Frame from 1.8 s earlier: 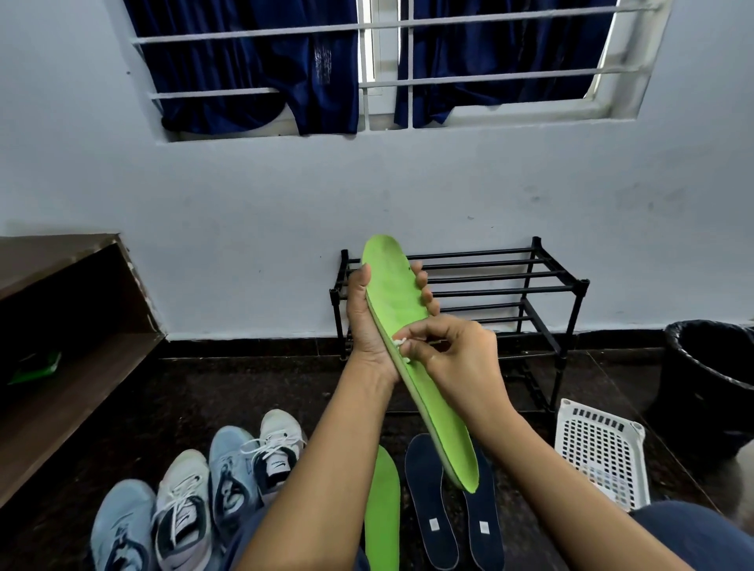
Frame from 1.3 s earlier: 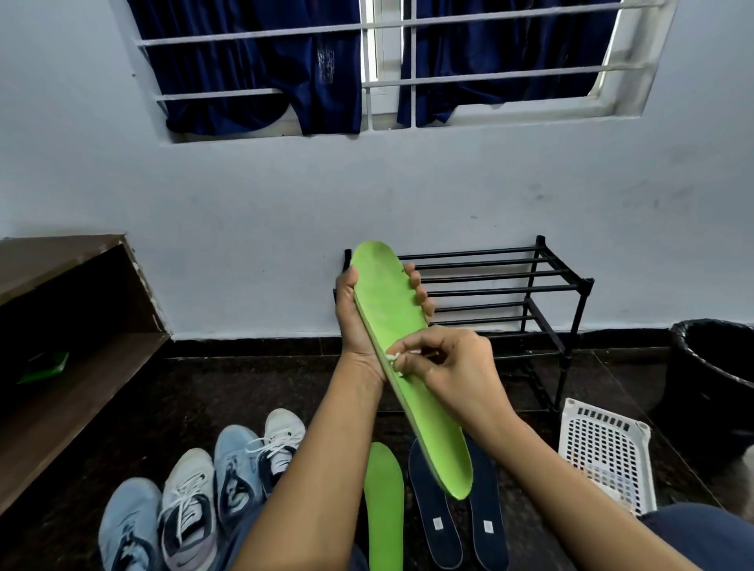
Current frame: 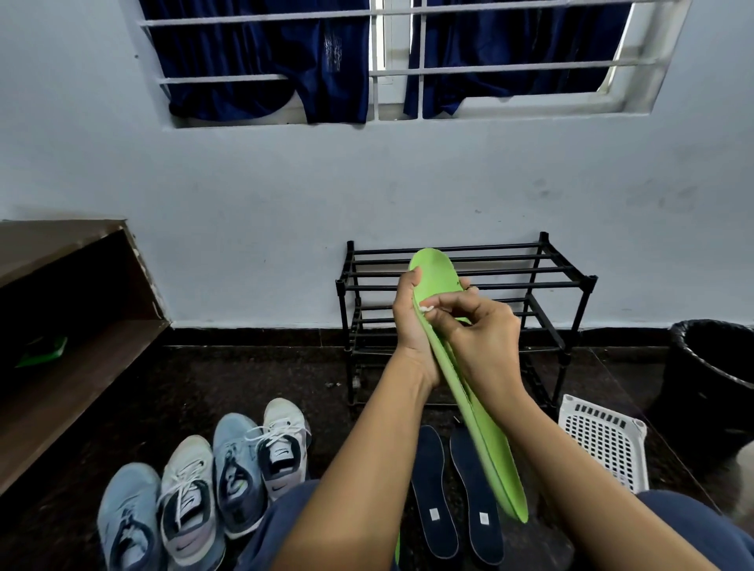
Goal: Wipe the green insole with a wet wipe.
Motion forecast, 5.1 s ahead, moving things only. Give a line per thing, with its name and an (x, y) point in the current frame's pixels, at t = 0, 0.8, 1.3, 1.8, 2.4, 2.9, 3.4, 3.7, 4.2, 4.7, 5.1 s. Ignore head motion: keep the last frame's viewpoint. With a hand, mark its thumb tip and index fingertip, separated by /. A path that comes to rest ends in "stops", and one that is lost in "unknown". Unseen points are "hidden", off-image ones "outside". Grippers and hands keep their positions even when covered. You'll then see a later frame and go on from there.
green insole: (463, 380) (449, 377) (424, 364) (456, 375) (419, 360) (449, 366) (416, 359) (438, 362) (431, 362) (428, 359) (446, 370)
crumpled white wet wipe: (426, 308) (417, 327) (408, 352) (435, 327) (416, 365) (435, 329) (415, 360) (435, 341) (428, 331) (426, 329) (433, 319)
left hand: (430, 268)/(469, 290) (425, 264)/(459, 276) (406, 260)/(440, 268) (419, 269)/(468, 283) (397, 262)/(441, 271) (417, 269)/(458, 285) (384, 258)/(427, 273) (395, 268)/(443, 286) (391, 264)/(438, 278) (399, 262)/(440, 273) (424, 270)/(460, 278)
right hand: (425, 314)/(421, 305) (417, 329)/(412, 320) (408, 353)/(403, 347) (435, 329)/(428, 319) (414, 365)/(412, 359) (441, 331)/(432, 322) (417, 361)/(412, 355) (441, 343)/(434, 336) (434, 336)/(426, 328) (432, 333)/(427, 324) (442, 321)/(436, 313)

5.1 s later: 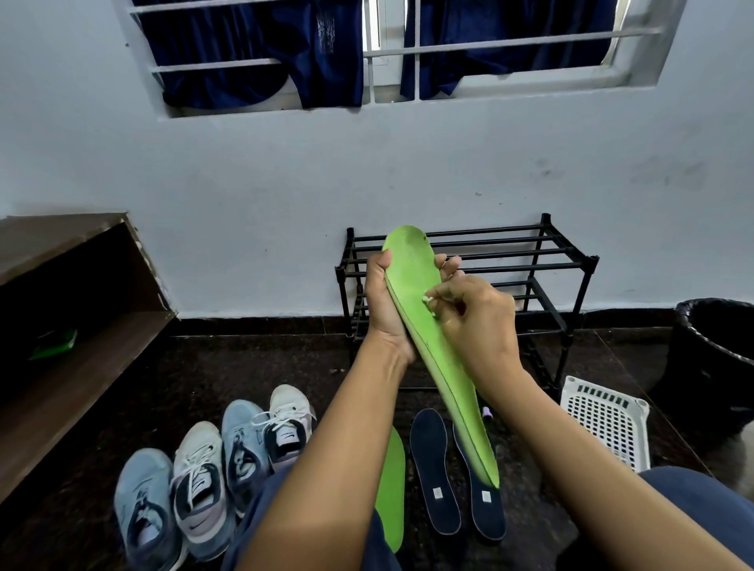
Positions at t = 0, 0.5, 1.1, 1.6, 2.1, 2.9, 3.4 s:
green insole: (439, 351) (421, 342) (457, 359) (441, 345) (455, 359) (458, 365) (424, 354)
crumpled white wet wipe: (428, 301) (414, 326) (441, 291) (425, 315) (428, 306) (434, 296) (402, 326)
left hand: (415, 251)/(454, 260) (403, 248)/(446, 253) (443, 253)/(478, 263) (422, 248)/(462, 250) (433, 253)/(473, 256) (443, 256)/(481, 261) (407, 242)/(441, 245)
right hand: (437, 304)/(431, 295) (418, 328)/(411, 320) (447, 296)/(439, 284) (426, 320)/(423, 306) (430, 310)/(426, 296) (437, 298)/(433, 284) (399, 333)/(399, 318)

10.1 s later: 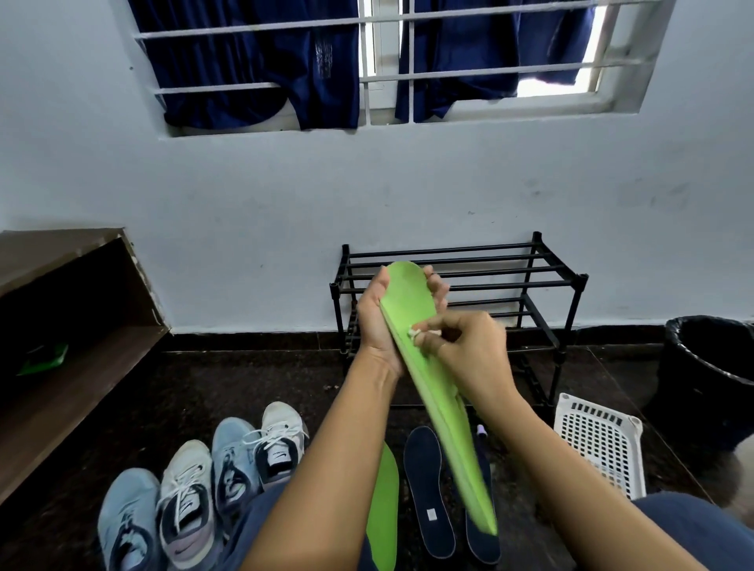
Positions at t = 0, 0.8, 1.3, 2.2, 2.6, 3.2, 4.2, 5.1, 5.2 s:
green insole: hidden (447, 386) (402, 390) (457, 407) (428, 401) (476, 413) (470, 418) stops
crumpled white wet wipe: (415, 334) (429, 316) (390, 343) (432, 315) (403, 350) (442, 308) (440, 302) (435, 310) (440, 304)
right hand: (416, 336)/(412, 329) (437, 316)/(430, 308) (392, 347)/(386, 338) (438, 318)/(432, 309) (403, 352)/(399, 343) (448, 309)/(440, 299) (445, 305)/(440, 294) (440, 309)/(436, 300) (447, 303)/(441, 293)

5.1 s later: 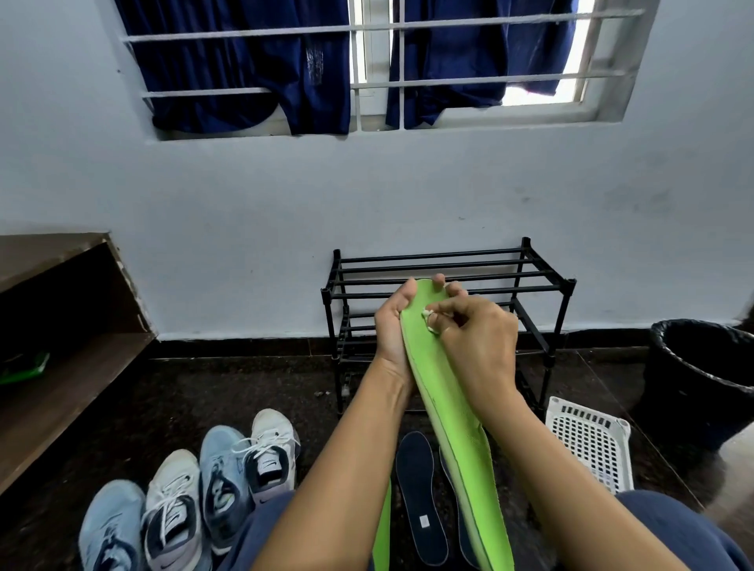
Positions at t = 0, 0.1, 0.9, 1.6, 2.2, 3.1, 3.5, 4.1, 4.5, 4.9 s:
green insole: (454, 420) (457, 420) (435, 413) (467, 422) (438, 416) (448, 422) (435, 417) (468, 426) (438, 421) (440, 418)
crumpled white wet wipe: (426, 316) (432, 309) (407, 340) (432, 298) (404, 336) (413, 335) (395, 347) (416, 315) (386, 353) (384, 342)
left hand: (422, 283)/(444, 287) (425, 285)/(449, 289) (396, 283)/(409, 281) (427, 286)/(443, 283) (398, 287)/(412, 282) (422, 295)/(424, 285) (411, 278)/(419, 274) (410, 275)/(435, 292) (376, 272)/(404, 278) (376, 272)/(407, 276)
right hand: (431, 315)/(428, 306) (438, 309)/(433, 299) (408, 342)/(403, 334) (441, 304)/(436, 293) (407, 336)/(405, 328) (416, 336)/(411, 328) (394, 347)/(392, 340) (419, 314)/(415, 307) (386, 352)/(382, 345) (386, 340)/(382, 337)

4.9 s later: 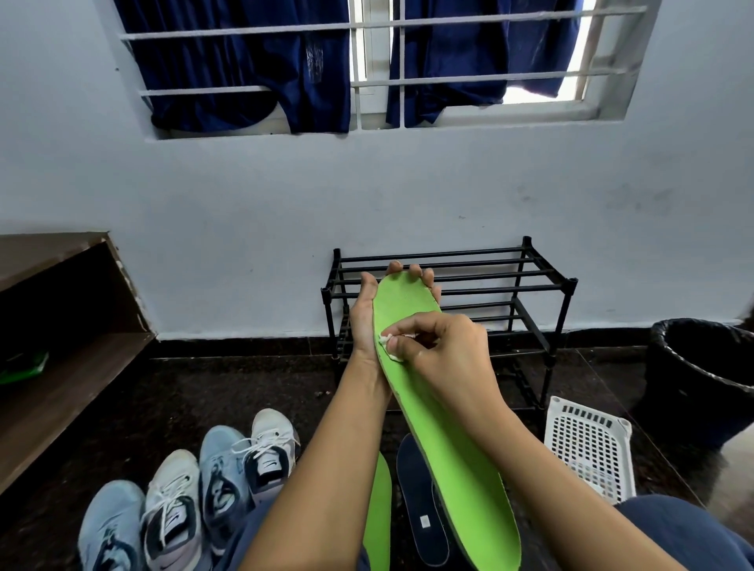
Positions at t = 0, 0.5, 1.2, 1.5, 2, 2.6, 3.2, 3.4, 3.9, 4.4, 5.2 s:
green insole: (442, 419) (460, 434) (446, 428) (460, 435) (435, 422) (460, 437) (441, 427) (448, 431) (458, 439) (435, 428) (448, 438)
crumpled white wet wipe: (385, 343) (409, 317) (397, 330) (411, 314) (388, 356) (410, 317) (398, 348) (404, 340) (417, 303) (396, 348) (421, 307)
left hand: (376, 271)/(408, 275) (406, 281)/(434, 294) (394, 275)/(429, 289) (405, 276)/(445, 296) (374, 268)/(408, 287) (408, 275)/(435, 301) (383, 271)/(418, 284) (388, 275)/(422, 292) (400, 287)/(443, 294) (374, 277)/(411, 285) (407, 289)/(447, 296)
right hand: (387, 341)/(383, 337) (412, 318)/(406, 311) (398, 330)/(394, 321) (416, 315)/(409, 307) (391, 356)/(387, 351) (419, 318)/(411, 309) (400, 347)/(396, 339) (405, 339)/(401, 331) (428, 310)/(421, 300) (399, 349)/(390, 342) (431, 311)/(424, 300)

